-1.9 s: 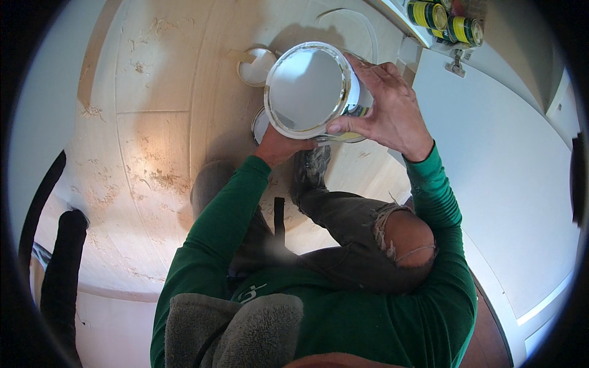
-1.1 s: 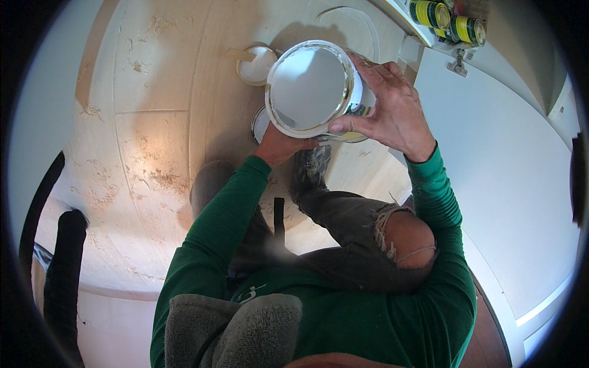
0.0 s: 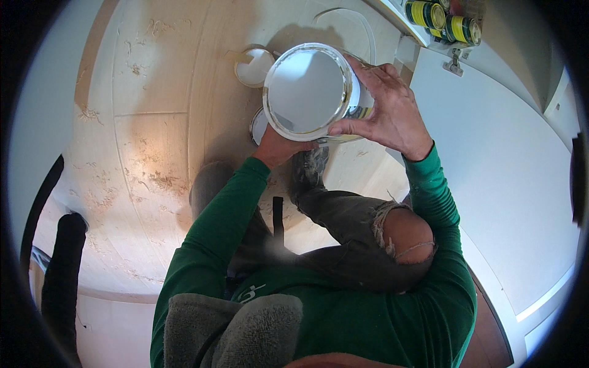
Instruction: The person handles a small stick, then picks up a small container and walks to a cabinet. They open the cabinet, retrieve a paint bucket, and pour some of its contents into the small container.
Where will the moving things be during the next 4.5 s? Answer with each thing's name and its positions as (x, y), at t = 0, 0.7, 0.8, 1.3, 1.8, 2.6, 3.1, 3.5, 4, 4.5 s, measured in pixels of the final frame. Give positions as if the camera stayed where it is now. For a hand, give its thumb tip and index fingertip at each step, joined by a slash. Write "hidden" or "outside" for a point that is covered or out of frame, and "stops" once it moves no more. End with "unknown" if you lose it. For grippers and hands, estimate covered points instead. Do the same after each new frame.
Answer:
large white paint bucket: (317, 94) (317, 95) (317, 95) (318, 96) (319, 95) (321, 97) (322, 97) (322, 97) (324, 98) (330, 95)
left hand: (317, 150)/(306, 107) (318, 151)/(308, 109) (318, 151)/(308, 110) (323, 149)/(305, 101) (324, 144)/(303, 97) (324, 142)/(304, 98) (323, 142)/(302, 98) (322, 140)/(301, 100) (321, 139)/(295, 95) (320, 134)/(281, 92)
right hand: (332, 137)/(349, 56) (331, 137)/(351, 57) (331, 138)/(350, 58) (341, 141)/(352, 59) (344, 143)/(353, 60) (349, 144)/(358, 63) (350, 149)/(361, 64) (351, 149)/(362, 63) (359, 145)/(369, 69) (396, 101)/(376, 71)

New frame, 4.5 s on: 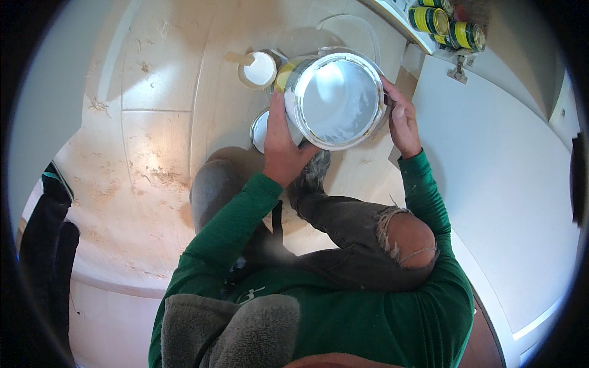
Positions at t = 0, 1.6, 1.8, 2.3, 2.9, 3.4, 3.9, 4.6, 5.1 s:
large white paint bucket: (331, 98) (343, 95) (339, 90) (339, 89) (341, 88) (360, 96) (405, 111) outside outside
gold metal bucket lid: (260, 131) (260, 134) (236, 119) (292, 104) (332, 99) (344, 89) (389, 96) hidden hidden
left hand: (320, 138)/(282, 94) (242, 128)/(237, 124) (221, 136)/(218, 128) (269, 150)/(259, 128) (311, 153)/(329, 144) (332, 132)/(347, 121) (317, 146)/(342, 124) (240, 182)/(223, 160) (236, 182)/(221, 160)
right hand: (397, 105)/(379, 75) (403, 101)/(388, 98) (396, 100)/(380, 97) (394, 100)/(378, 101) (393, 100)/(377, 102) (384, 108)/(372, 104) (407, 96)/(401, 93) unknown

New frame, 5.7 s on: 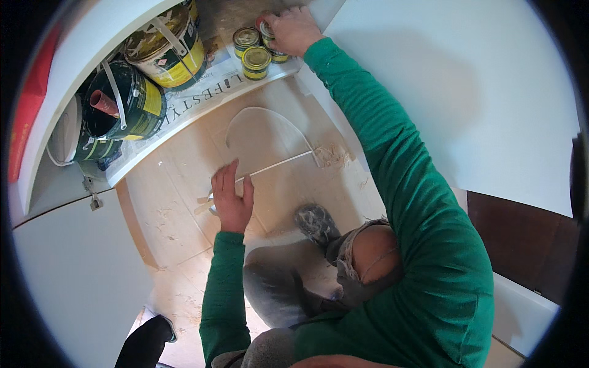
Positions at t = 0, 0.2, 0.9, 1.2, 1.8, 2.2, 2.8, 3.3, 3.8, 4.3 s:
small green and yellow paint can: (271, 31) (264, 57) (260, 145) (260, 145) (260, 145) (243, 149) (216, 166) (208, 162) (214, 156) (217, 153)
small green and yellow paint can: (256, 63) (256, 63) (256, 63) (256, 63) (252, 67) (263, 102) (253, 136) (258, 135) stops
left hand: (246, 178)/(236, 161) (247, 170)/(234, 151) (276, 220)/(265, 204) (268, 191)/(252, 173) (269, 157)/(244, 137) (233, 147)/(228, 142) (204, 180)/(196, 151) (195, 176)/(185, 143) (199, 168)/(189, 136) (204, 149)/(199, 134)
right hand: (272, 46)/(269, 18) (266, 79)/(264, 43) (250, 111)/(254, 80) (248, 76)/(262, 41) (246, 76)/(256, 42) (259, 113)/(264, 76) (255, 150)/(245, 121) (220, 186)/(212, 145) (225, 181)/(218, 139) (229, 176)/(223, 135)

